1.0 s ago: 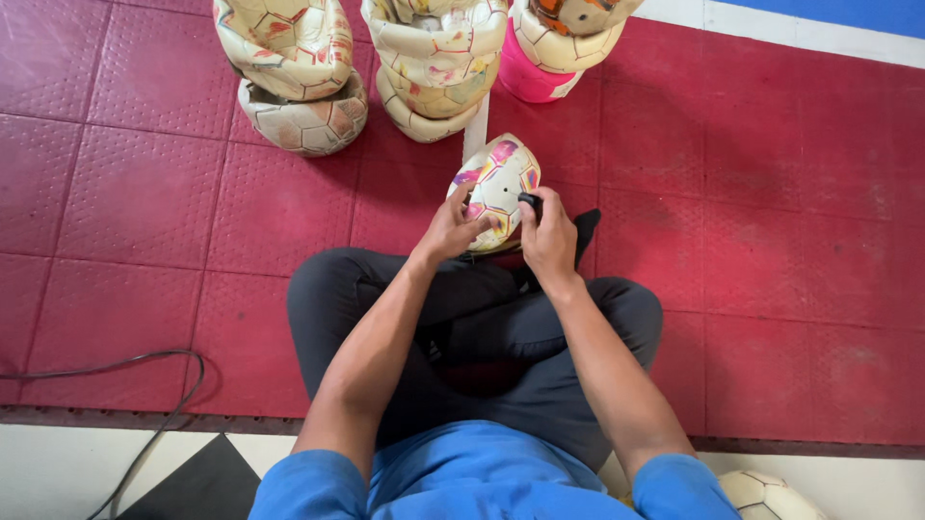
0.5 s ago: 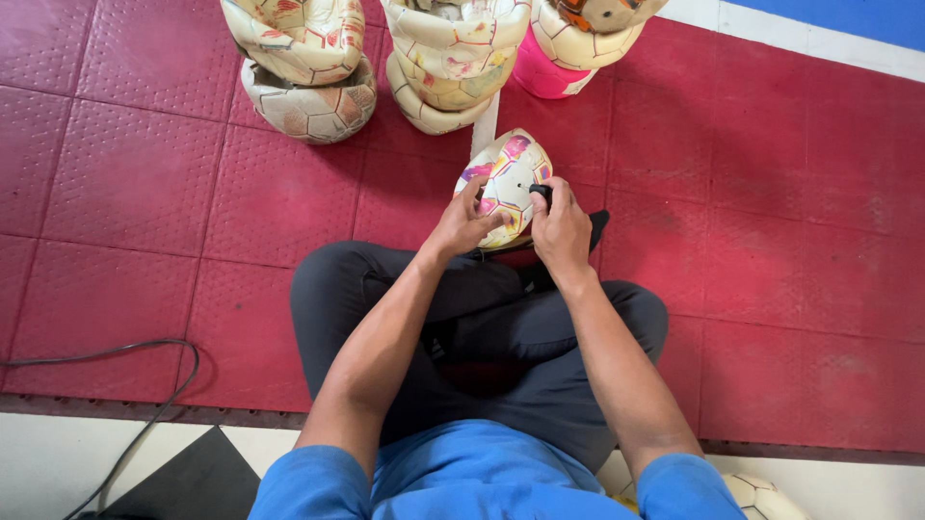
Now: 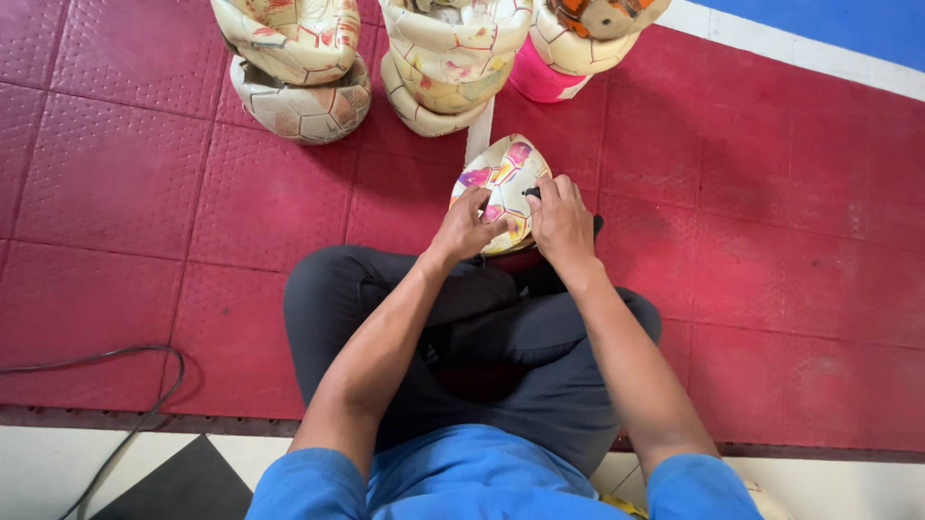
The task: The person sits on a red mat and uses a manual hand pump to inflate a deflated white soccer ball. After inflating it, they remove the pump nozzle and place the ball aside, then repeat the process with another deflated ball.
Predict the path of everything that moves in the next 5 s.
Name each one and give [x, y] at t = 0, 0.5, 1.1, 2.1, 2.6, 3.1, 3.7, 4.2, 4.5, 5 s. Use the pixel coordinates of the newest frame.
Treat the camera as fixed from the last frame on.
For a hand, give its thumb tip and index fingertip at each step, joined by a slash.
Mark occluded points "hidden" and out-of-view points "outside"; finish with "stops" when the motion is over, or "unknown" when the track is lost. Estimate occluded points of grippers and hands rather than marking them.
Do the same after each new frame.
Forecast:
deflated white soccer ball with pink and orange patches: [502, 191] [502, 174] [519, 196] [602, 264] stops
gold hand pump with black hose: [532, 194] [520, 191] [525, 247] [506, 279] [499, 369] [484, 293] [483, 311] [519, 315] [487, 312] [515, 317]
left hand: [511, 221]/[499, 204] [508, 219]/[495, 208] [485, 223]/[474, 203] [472, 239]/[482, 231] [470, 333]/[478, 330] [450, 250]/[453, 252] [437, 269]/[451, 261] [436, 264]/[447, 257] [446, 266]/[454, 260] [444, 268]/[453, 258]
right hand: [531, 195]/[541, 182] [519, 197]/[526, 181] [545, 180]/[547, 174] [535, 276]/[531, 274] [537, 363]/[539, 357] [534, 286]/[536, 295] [536, 298]/[527, 310] [591, 295]/[585, 321] [536, 299]/[531, 317] [581, 316]/[584, 334]

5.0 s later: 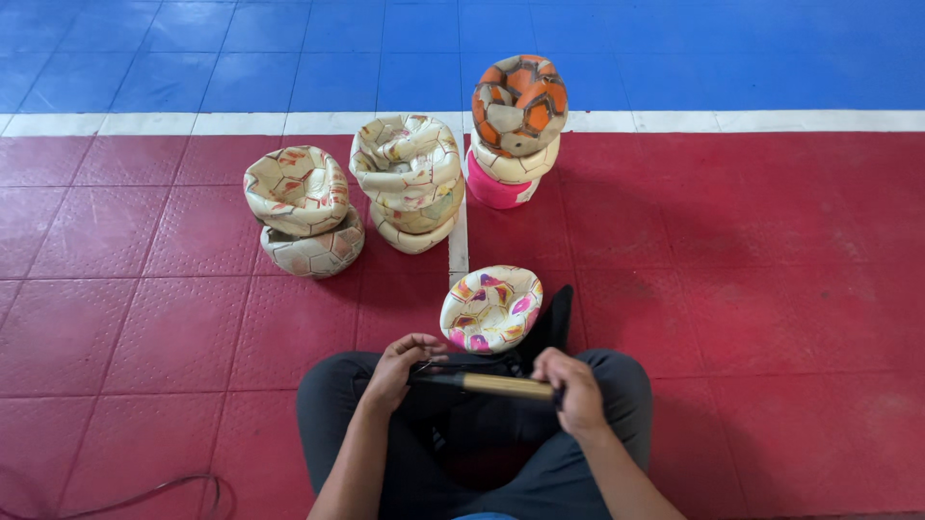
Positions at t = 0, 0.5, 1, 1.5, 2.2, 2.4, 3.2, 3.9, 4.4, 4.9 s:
gold hand pump with black hose: [494, 384] [450, 383] [493, 389] [463, 384] [446, 376] [468, 377] [472, 376] [464, 375] [451, 375] [489, 382]
right hand: [549, 371]/[556, 388] [483, 368]/[487, 387] [544, 369]/[537, 388] [493, 368]/[494, 384] [469, 361]/[478, 379] [503, 356]/[507, 373] [508, 360]/[512, 376] [497, 353]/[497, 369] [479, 361]/[487, 378] [526, 363]/[532, 387]

